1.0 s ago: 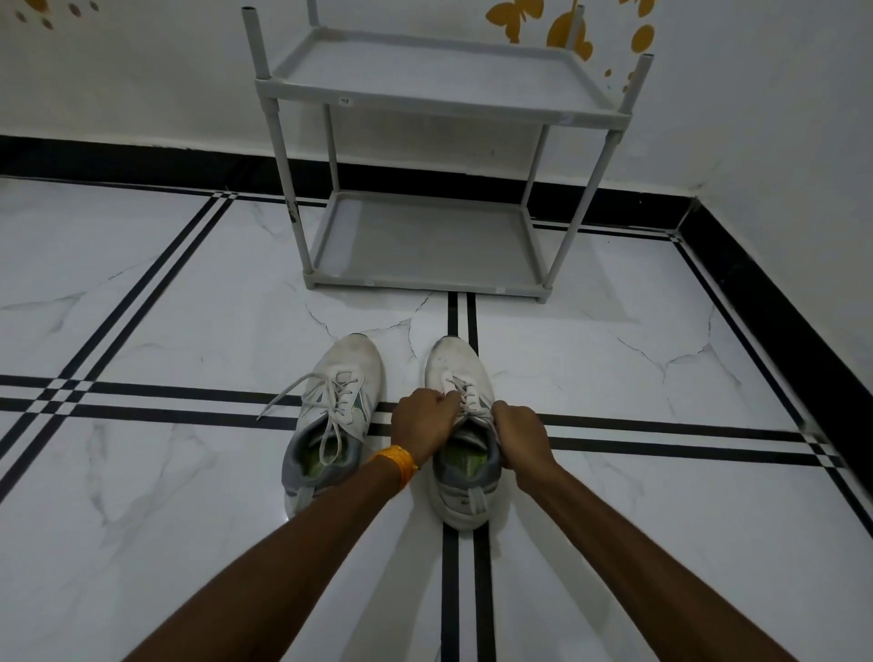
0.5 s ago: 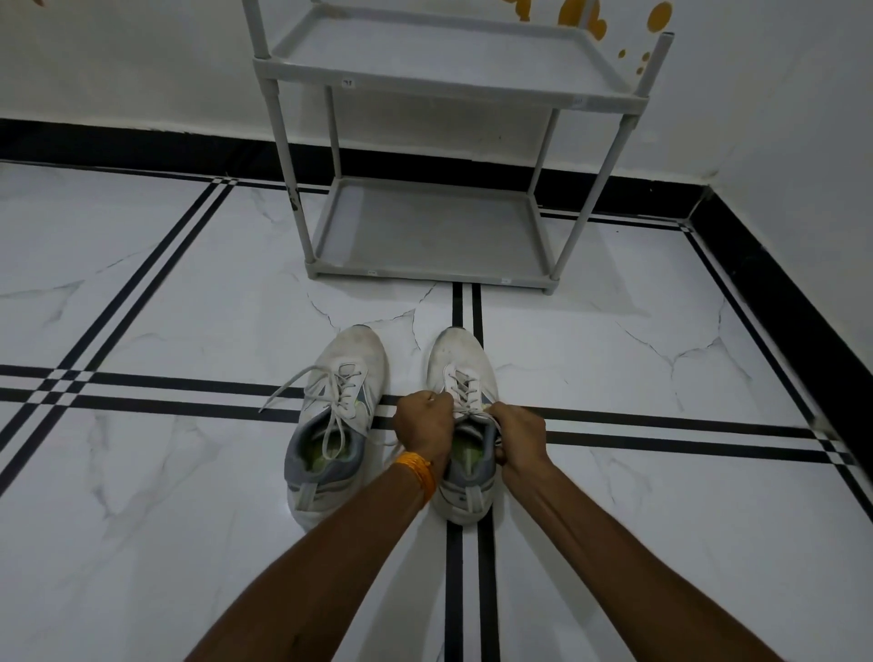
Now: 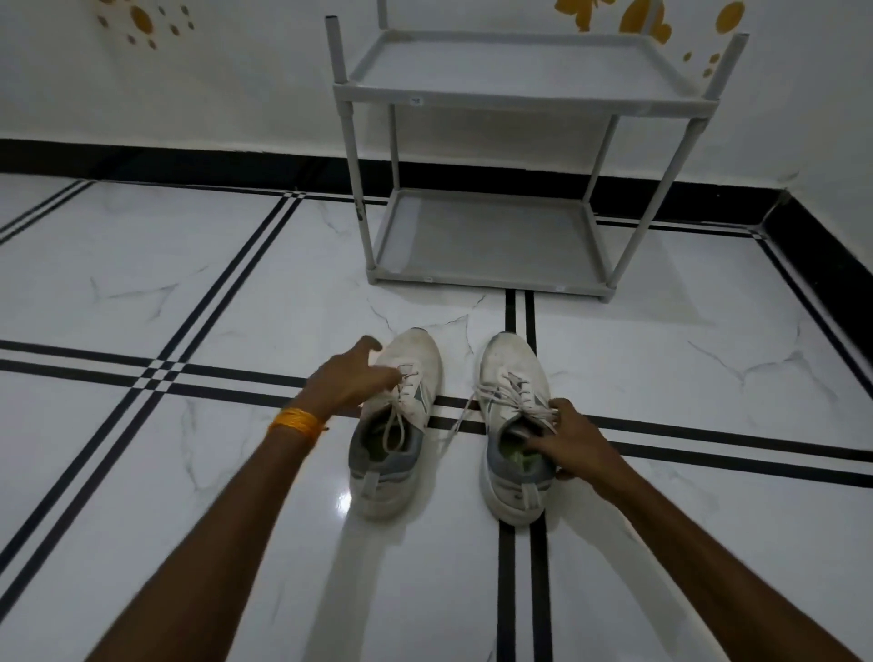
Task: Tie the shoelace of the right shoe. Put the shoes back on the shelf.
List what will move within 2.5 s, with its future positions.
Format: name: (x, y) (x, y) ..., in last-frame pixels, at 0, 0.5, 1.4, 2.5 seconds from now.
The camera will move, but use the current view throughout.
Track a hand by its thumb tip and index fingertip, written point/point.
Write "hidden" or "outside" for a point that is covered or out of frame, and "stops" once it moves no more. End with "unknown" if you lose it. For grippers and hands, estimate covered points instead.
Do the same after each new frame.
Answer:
white and grey sneaker: (397, 419) (436, 405) outside (490, 13)
white and grey sneaker: (516, 423) (504, 408) outside (554, 26)
left hand: (401, 374)/(384, 347) (420, 407)/(411, 395) outside (475, 21)/(462, 19)
right hand: (514, 436)/(539, 410) (521, 407)/(521, 397) outside (583, 17)/(586, 28)

